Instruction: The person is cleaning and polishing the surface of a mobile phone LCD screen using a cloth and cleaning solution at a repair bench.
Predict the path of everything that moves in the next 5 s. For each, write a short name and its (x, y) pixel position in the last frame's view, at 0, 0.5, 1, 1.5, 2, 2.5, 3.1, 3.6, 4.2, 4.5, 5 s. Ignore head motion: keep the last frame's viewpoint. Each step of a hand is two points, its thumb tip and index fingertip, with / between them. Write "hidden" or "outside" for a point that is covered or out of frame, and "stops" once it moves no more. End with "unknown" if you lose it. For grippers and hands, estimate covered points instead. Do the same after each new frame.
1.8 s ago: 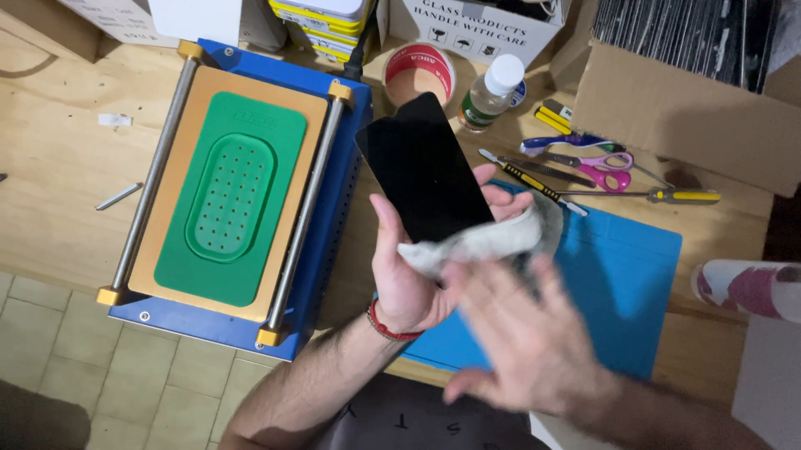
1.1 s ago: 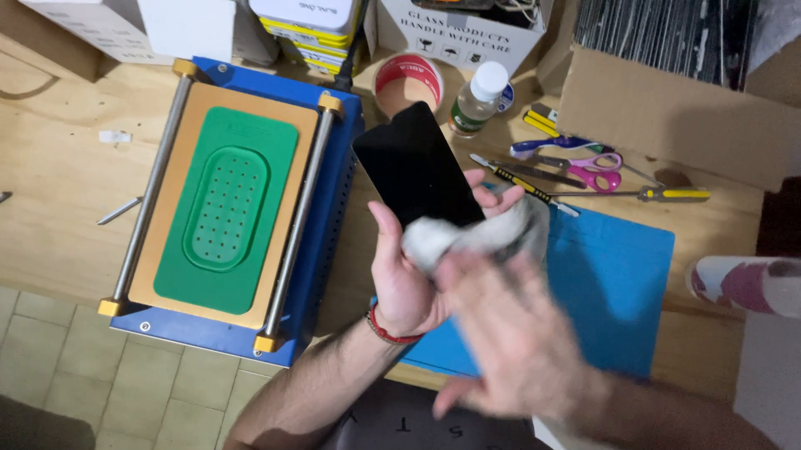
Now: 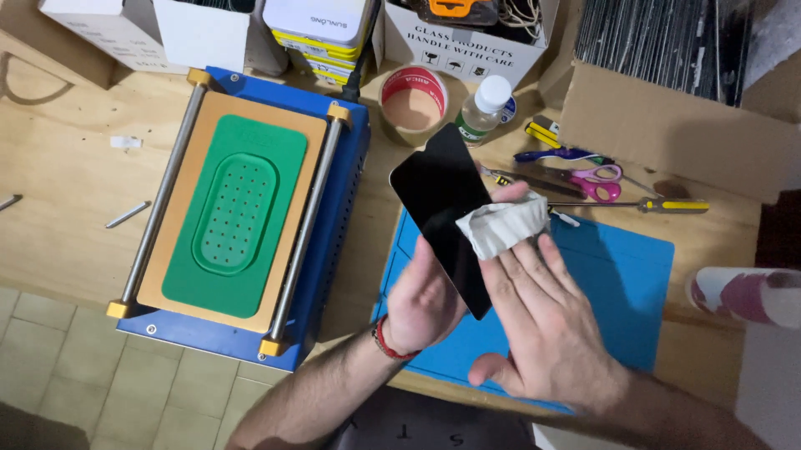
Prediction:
black phone LCD screen: (453, 215) (467, 231) (516, 272) (506, 258) (527, 327) (518, 291) (529, 287) (529, 318) (543, 290) (559, 286) (574, 341)
stained white cleaning cloth: (504, 226) (494, 258) (556, 259) (615, 242) (598, 241) (574, 323) (566, 280) (549, 241) (544, 290) (536, 306) (591, 285)
left hand: (424, 231)/(494, 188) (426, 244)/(499, 217) (485, 265)/(532, 246) (511, 247)/(510, 240) (541, 321)/(540, 311) (471, 244)/(549, 257) (499, 235)/(562, 262) (518, 267)/(553, 245) (516, 313)/(532, 297) (532, 279)/(592, 244) (571, 324)/(575, 332)
right hand: (470, 378)/(486, 253) (448, 413)/(457, 265) (546, 235)/(536, 171) (638, 230)/(652, 224) (628, 267)/(601, 250) (530, 333)/(570, 346) (528, 310)/(515, 298) (506, 398)/(541, 254) outside/(519, 304) (485, 448)/(515, 313) (613, 252)/(598, 255)

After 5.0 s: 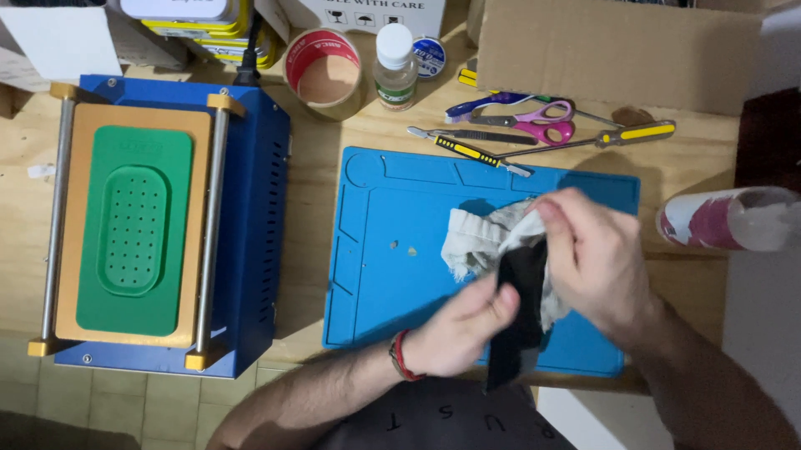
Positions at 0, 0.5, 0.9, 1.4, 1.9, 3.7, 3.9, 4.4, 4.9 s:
black phone LCD screen: (518, 306) (447, 240) (577, 178) (471, 236) (475, 266) (479, 254) (472, 266) (474, 266) (476, 273)
stained white cleaning cloth: (532, 244) (518, 291) (548, 282) (509, 311) (588, 276) (493, 250) (484, 216) (476, 224) (564, 204)
left hand: (511, 290)/(522, 296) (358, 179)/(461, 152) (365, 204)/(381, 158) (477, 281)/(457, 188) (450, 235)/(523, 229) (445, 211)/(518, 226) (439, 215)/(508, 216) (439, 223)/(505, 216) (437, 220)/(526, 241)
right hand: (550, 205)/(537, 210) (481, 289)/(527, 292) (553, 245)/(562, 239) (475, 337)/(472, 218) (594, 220)/(585, 221) (467, 318)/(450, 284) (441, 376)/(460, 260) (453, 371)/(460, 246) (617, 185)/(631, 158)

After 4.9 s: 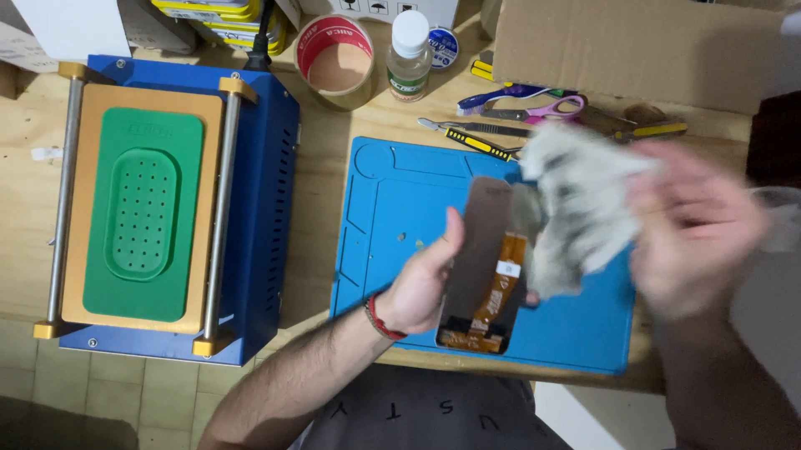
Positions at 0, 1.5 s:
black phone LCD screen: (488, 266) (429, 211)
stained white cleaning cloth: (578, 200) (653, 253)
left hand: (452, 212)/(539, 236) (362, 182)/(467, 158)
right hand: (634, 183)/(649, 156) (702, 251)/(741, 241)

